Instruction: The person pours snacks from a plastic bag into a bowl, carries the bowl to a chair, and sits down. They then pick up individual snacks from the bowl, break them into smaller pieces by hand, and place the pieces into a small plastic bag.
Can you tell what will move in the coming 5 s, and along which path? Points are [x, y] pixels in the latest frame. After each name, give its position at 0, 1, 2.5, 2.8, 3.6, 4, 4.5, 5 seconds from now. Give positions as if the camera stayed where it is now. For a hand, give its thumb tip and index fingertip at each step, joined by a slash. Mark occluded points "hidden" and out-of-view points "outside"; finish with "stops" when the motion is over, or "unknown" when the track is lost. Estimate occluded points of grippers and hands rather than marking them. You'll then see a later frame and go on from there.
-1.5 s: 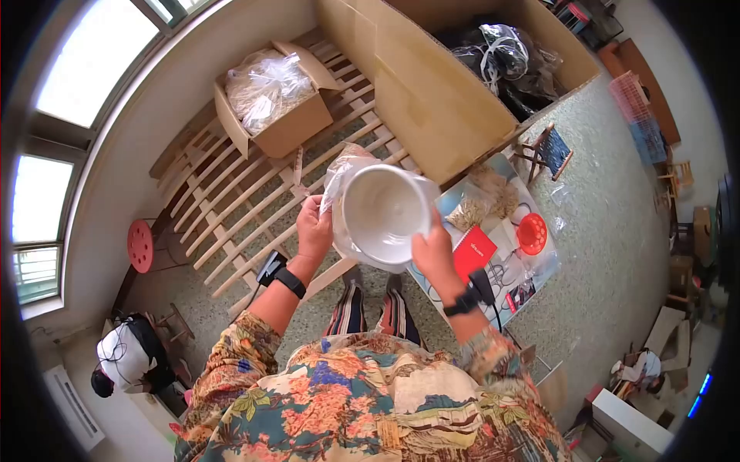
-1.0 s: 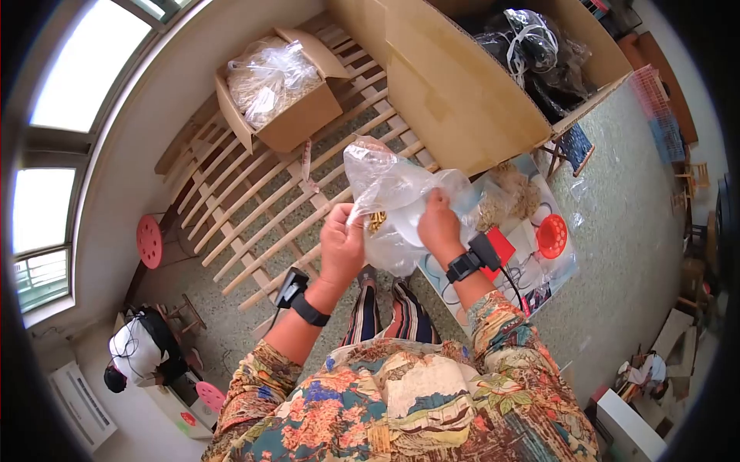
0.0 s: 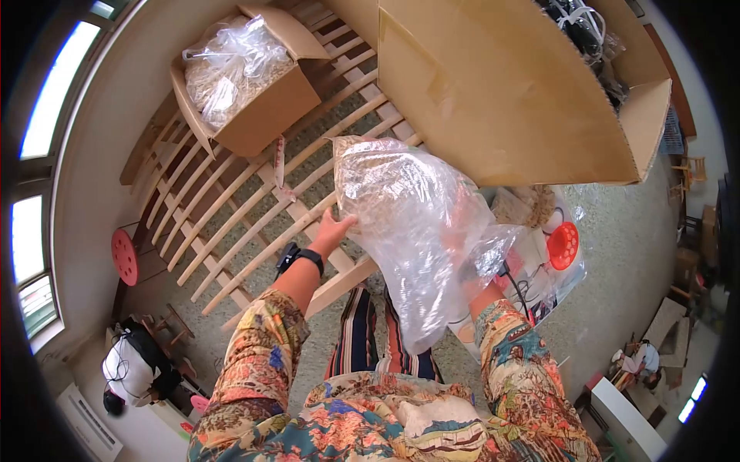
white bowl: hidden hidden [363, 201] [354, 200] [354, 208] [381, 213] [390, 249] [460, 297]
large clear plastic snack bag: [407, 219] [420, 222] [395, 210] [393, 209] [379, 210] [388, 227] [384, 231] [335, 239]
left hand: [354, 217]/[331, 208] [365, 226]/[372, 218] [318, 185]/[305, 179] [322, 200]/[314, 185] [424, 262]/[412, 228] [350, 231]/[351, 225] [349, 230]/[343, 223] [277, 215]/[284, 216]
right hand: [442, 215]/[447, 198] [426, 211]/[431, 196] [387, 210]/[390, 196] [388, 209]/[392, 195] [386, 217]/[388, 206] [400, 227]/[396, 218] [423, 274]/[419, 250] [479, 336]/[473, 316]

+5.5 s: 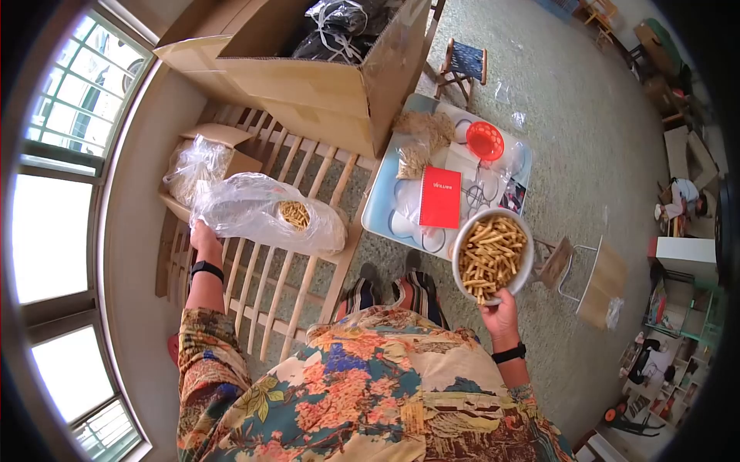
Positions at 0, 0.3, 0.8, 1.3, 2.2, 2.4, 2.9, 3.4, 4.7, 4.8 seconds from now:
white bowl: [493, 256] [516, 275] [530, 268] [523, 268] [593, 311] [609, 315] [638, 255] [654, 182] [649, 79] [647, 72]
large clear plastic snack bag: [272, 215] [259, 199] [257, 199] [257, 218] [272, 230] [272, 230] [272, 230] hidden hidden hidden
left hand: [196, 218]/[200, 217] [174, 211]/[182, 201] [157, 212]/[156, 206] [172, 233]/[184, 224] [411, 236]/[403, 227] [508, 221]/[499, 212] [561, 148]/[555, 143] [618, 114]/[615, 115] [601, 47]/[599, 49] [605, 50]/[604, 52]
right hand: [495, 290]/[492, 276] [516, 307]/[513, 295] [528, 301]/[525, 290] [518, 300]/[515, 288] [587, 332]/[586, 323] [602, 332]/[602, 325] [634, 269]/[633, 265] [655, 192]/[653, 189] [652, 86]/[650, 85] [649, 77]/[647, 78]

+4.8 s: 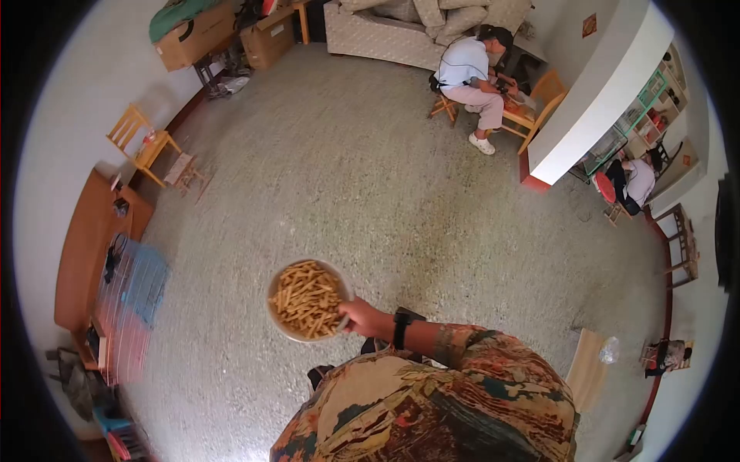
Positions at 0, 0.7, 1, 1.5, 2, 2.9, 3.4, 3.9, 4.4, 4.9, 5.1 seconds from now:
white bowl: [309, 299] [226, 173] [198, 149] [177, 120] [171, 111] [146, 141] [155, 148] stops
wooden folding stool with pale woven seat: [185, 173] [185, 173] [185, 173] [185, 173] [185, 173] [185, 173] [187, 171] [202, 184] [206, 187] [203, 188] [204, 193]
left hand: [286, 407]/[292, 407] [166, 279]/[171, 283] [186, 278]/[187, 282] [169, 233]/[168, 238] [140, 162]/[143, 165] [127, 166]/[129, 169] [163, 148]/[165, 151] [178, 160]/[181, 165] [183, 163]/[187, 167] [179, 162]/[182, 168] [182, 169]/[184, 174]
right hand: [338, 311]/[331, 301] [237, 179]/[236, 178] [206, 150]/[205, 151] [182, 120]/[182, 122] [176, 109]/[176, 111] [149, 135]/[151, 137] [158, 141]/[160, 143] stops

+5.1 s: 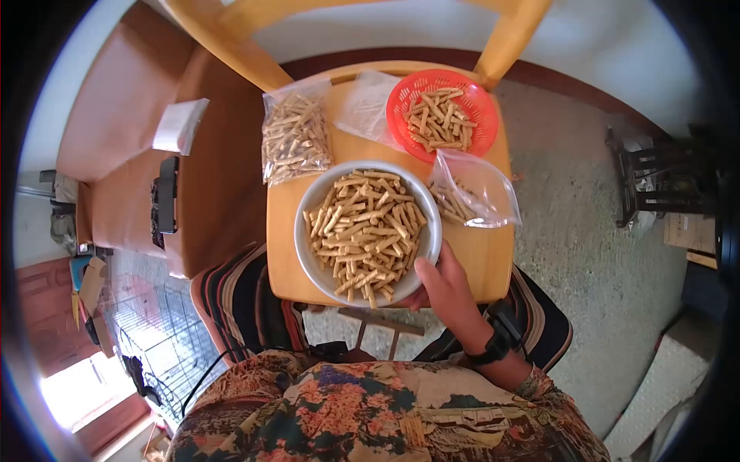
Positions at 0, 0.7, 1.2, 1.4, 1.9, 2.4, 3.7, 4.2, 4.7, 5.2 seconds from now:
small open zip bag with a few snacks: [472, 192] [472, 192] [472, 192] [472, 192] [465, 201] [471, 230] [471, 211] stops
tan snack stick: hidden hidden hidden hidden hidden hidden hidden [387, 310] [445, 304] hidden
left hand: [379, 377]/[375, 368] [381, 356]/[379, 346] [313, 301]/[323, 296] [321, 283]/[327, 284] [385, 333]/[397, 315] [434, 262]/[446, 246] [357, 269]/[365, 259] [374, 330]/[391, 313] [365, 333]/[382, 304] [368, 332]/[378, 317]
right hand: [421, 260]/[417, 241] [414, 279]/[395, 275] [424, 271]/[429, 256] [463, 275]/[468, 263] [491, 185]/[492, 183] [515, 186]/[517, 186] [448, 316]/[438, 302] [395, 325]/[383, 297] [459, 316]/[451, 287] [530, 162]/[543, 133]

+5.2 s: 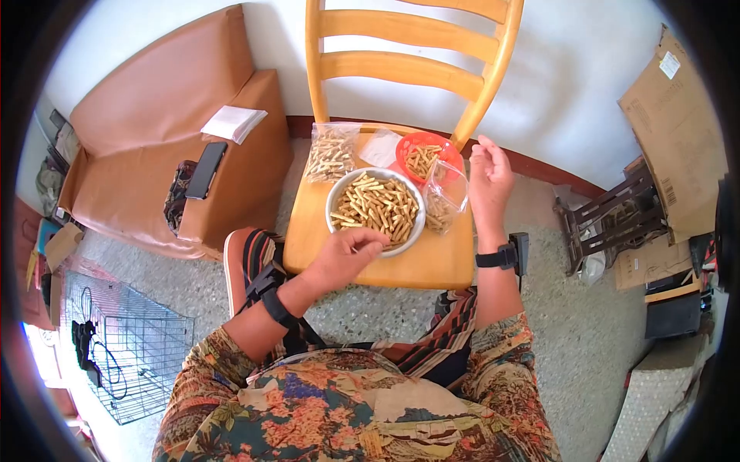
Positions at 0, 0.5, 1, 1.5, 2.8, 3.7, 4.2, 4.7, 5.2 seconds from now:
tan snack stick: hidden hidden hidden [398, 215] [409, 189] [401, 193] [449, 172] hidden hidden
left hand: [382, 252]/[388, 247] [353, 193]/[352, 188] [358, 197]/[357, 197] [397, 222]/[395, 209] [396, 186]/[402, 173] [398, 196]/[400, 189] [385, 175]/[387, 163] [361, 160]/[367, 155] [360, 160]/[367, 156]
right hand: [474, 150]/[480, 141] [428, 201]/[423, 193] [402, 209]/[399, 194] [399, 217]/[392, 206] [408, 201]/[412, 188] [400, 204]/[400, 190] [460, 183]/[463, 171] [407, 201]/[405, 192] [395, 208]/[397, 200]

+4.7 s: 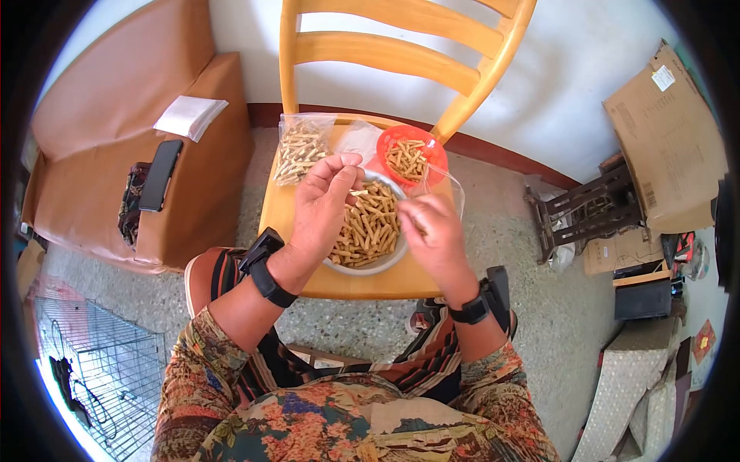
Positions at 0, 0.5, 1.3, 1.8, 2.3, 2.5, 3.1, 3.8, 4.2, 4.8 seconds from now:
tan snack stick: hidden hidden [400, 208] [399, 198] [401, 207] [414, 199] [409, 205] [420, 206] hidden hidden
left hand: [351, 169]/[358, 161] [350, 168]/[358, 162] [394, 215]/[403, 203] [388, 203]/[389, 190] [391, 206]/[399, 200] [393, 208]/[403, 197] [394, 209]/[403, 216] [397, 208]/[414, 208] [361, 175]/[375, 175] [353, 173]/[365, 168]
right hand: [404, 216]/[402, 206] [385, 219]/[386, 210] [403, 210]/[392, 201] [409, 210]/[409, 193] [400, 218]/[398, 204] [419, 206]/[416, 193] [415, 212]/[410, 200] [441, 204]/[437, 196] [463, 196]/[467, 184] [373, 235]/[380, 232]

